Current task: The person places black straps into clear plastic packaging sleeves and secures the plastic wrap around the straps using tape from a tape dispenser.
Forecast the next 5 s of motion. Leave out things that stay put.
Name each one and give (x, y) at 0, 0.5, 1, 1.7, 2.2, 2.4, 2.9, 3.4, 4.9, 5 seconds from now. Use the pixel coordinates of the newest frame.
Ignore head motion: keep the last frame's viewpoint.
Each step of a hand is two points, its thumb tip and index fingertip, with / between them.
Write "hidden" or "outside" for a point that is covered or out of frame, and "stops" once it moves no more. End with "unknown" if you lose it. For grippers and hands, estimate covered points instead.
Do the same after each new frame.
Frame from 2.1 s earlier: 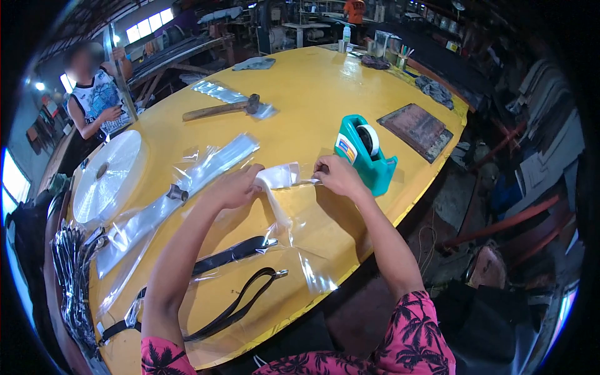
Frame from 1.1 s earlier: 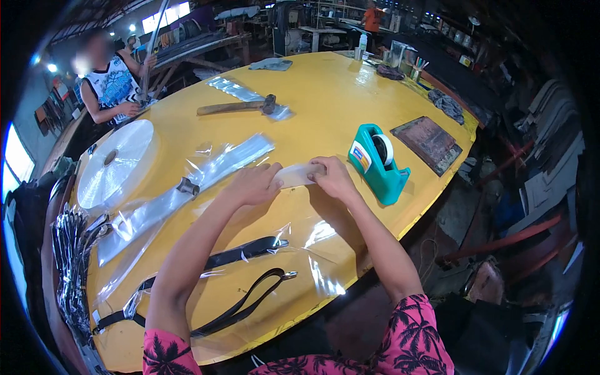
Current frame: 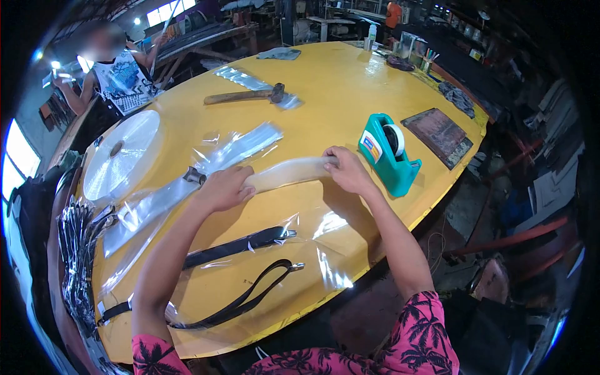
stack of short clear plastic sleeves: (287, 172) (275, 176) (278, 175) (281, 171) (284, 179) (282, 181) (279, 181) (292, 181) (315, 177) (317, 176)
left hand: (253, 192)/(249, 177) (297, 186)/(288, 153) (292, 180)/(287, 164) (261, 179)/(257, 169) (266, 182)/(263, 173) (267, 187)/(263, 174) (267, 187)/(263, 173) (274, 185)/(268, 172) (298, 180)/(295, 172) (302, 179)/(299, 171)
right hand: (327, 165)/(325, 158) (328, 169)/(326, 159) (323, 168)/(321, 158) (318, 166)/(317, 158) (321, 173)/(320, 165) (321, 175)/(319, 167) (304, 183)/(302, 164) (311, 181)/(306, 168) (376, 131)/(390, 102) (377, 133)/(392, 99)

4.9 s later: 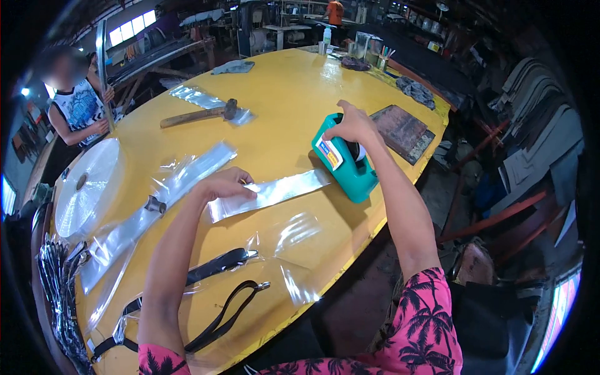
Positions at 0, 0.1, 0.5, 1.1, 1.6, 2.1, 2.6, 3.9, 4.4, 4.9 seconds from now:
teal tape dispenser: (345, 159) (344, 159) (333, 165) stops
short clear plastic sleeve: hidden hidden hidden hidden (378, 178) (391, 168) (447, 171) (373, 304) (370, 266) (366, 248)
left hand: (254, 198)/(251, 190) (258, 197)/(255, 189) (268, 191)/(264, 184) (258, 187)/(250, 181) (241, 179)/(242, 174) (230, 180)/(231, 173) (164, 233)/(165, 222) (355, 284)/(367, 240) (357, 265)/(379, 250) (368, 210)/(398, 185)
right hand: (328, 139)/(342, 106) (329, 140)/(343, 103) (316, 152)/(323, 110) (372, 154)/(373, 146) (369, 176)/(372, 169) (388, 161)/(389, 154) (464, 160)/(462, 146) (385, 323)/(383, 317) (377, 261)/(392, 233) (375, 248)/(373, 239)

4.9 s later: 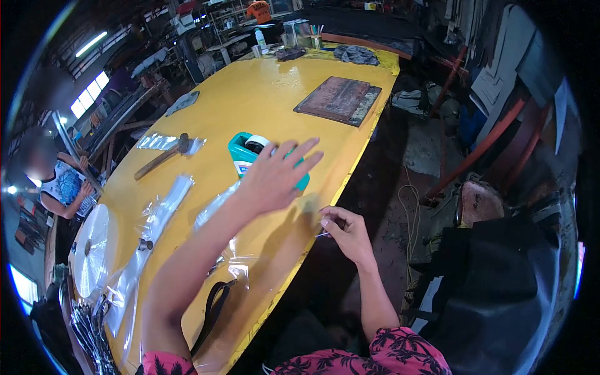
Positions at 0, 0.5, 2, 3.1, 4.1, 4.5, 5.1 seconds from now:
short clear plastic sleeve: (314, 225) (312, 220) hidden hidden (366, 206) (327, 195) (321, 197)
left hand: (295, 188)/(314, 154) (283, 170)/(292, 159) (247, 267)/(252, 245) (264, 240)/(275, 227) (314, 196)/(330, 165) (278, 177)/(297, 161) (287, 172)/(297, 166)
right hand: (323, 222)/(320, 213) (320, 217)/(317, 210) (341, 328)/(344, 329) (318, 260)/(320, 257) (368, 204)/(366, 195) (323, 183)/(324, 173) (311, 185)/(311, 170)

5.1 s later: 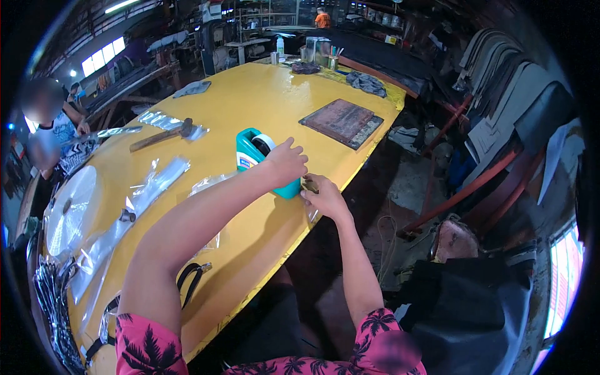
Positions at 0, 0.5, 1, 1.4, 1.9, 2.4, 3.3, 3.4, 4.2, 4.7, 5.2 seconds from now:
stack of short clear plastic sleeves: (212, 183) (212, 183) (212, 183) (212, 183) (212, 183) (212, 183) (212, 183) (212, 183) (204, 196) (216, 191) (216, 184)
short clear plastic sleeve: (310, 206) (319, 199) (318, 206) (313, 206) (236, 200) (203, 202) (184, 233) (185, 232) (189, 227) (189, 226) (192, 216)
left hand: (284, 176)/(295, 173) (285, 179)/(305, 167) (270, 192)/(299, 167) (187, 219)/(201, 183) (179, 203)/(179, 178) (188, 198)/(184, 203) (165, 234)/(163, 242) (167, 235)/(164, 242) (169, 225)/(168, 236) (170, 232)/(171, 241) (172, 220)/(171, 232)
right hand: (304, 193)/(306, 180) (318, 193)/(322, 179) (320, 202)/(322, 192) (323, 203)/(321, 194) (240, 190)/(231, 181) (225, 200)/(222, 188) (204, 225)/(208, 216) (205, 224)/(210, 214) (207, 202)/(188, 181) (211, 207)/(201, 189) (206, 203)/(201, 190)

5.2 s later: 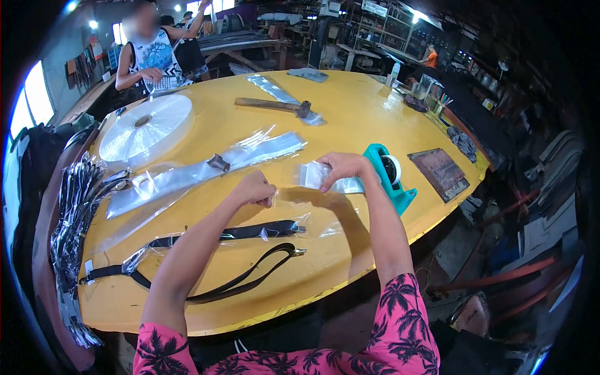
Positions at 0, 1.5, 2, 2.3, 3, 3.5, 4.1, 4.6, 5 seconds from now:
short clear plastic sleeve: (297, 197) (268, 194) stops
left hand: (274, 191)/(268, 201) (108, 284)/(107, 277) (110, 284)/(110, 280) (111, 285)/(111, 280) (116, 282)/(115, 277) (128, 225)/(120, 214) (136, 221)/(137, 216) (109, 212)/(110, 205) (99, 207)/(99, 194)
right hand: (321, 193)/(316, 177) (312, 250)/(305, 238) (312, 250)/(305, 240) (310, 247)/(306, 239) (304, 244)/(302, 239) (305, 245)/(302, 239) (241, 190)/(242, 184) (217, 198)/(221, 192) (229, 195)/(233, 189)

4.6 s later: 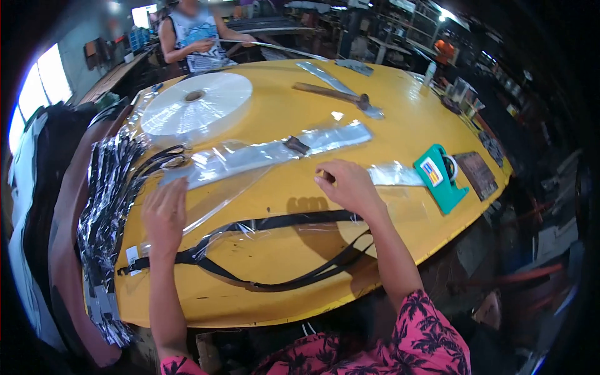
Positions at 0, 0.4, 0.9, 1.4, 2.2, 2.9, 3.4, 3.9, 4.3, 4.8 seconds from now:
small dark metal weight: (296, 145) (296, 145) (296, 145) (296, 145) (296, 145) (296, 145) (297, 144) (297, 142) (321, 119) (306, 128)
long clear plastic sleeve: hidden hidden hidden hidden hidden hidden (223, 165) (240, 159) (247, 148) (153, 161)
left hand: (182, 191)/(184, 182) (166, 184)/(167, 169) (167, 183)/(169, 171) (164, 184)/(165, 172) (166, 186)/(166, 176) (190, 198)/(191, 193) (189, 211)/(189, 210) (184, 196)/(184, 193) (166, 167)/(163, 164) (22, 257)/(18, 241)
right hand: (318, 181)/(320, 175) (323, 178)/(324, 173) (304, 143)/(304, 135) (392, 214)/(389, 198) (427, 193)/(421, 183) (324, 132)/(324, 117) (294, 142)/(299, 131) (297, 147)/(297, 133) (322, 126)/(321, 116) (309, 134)/(306, 125)

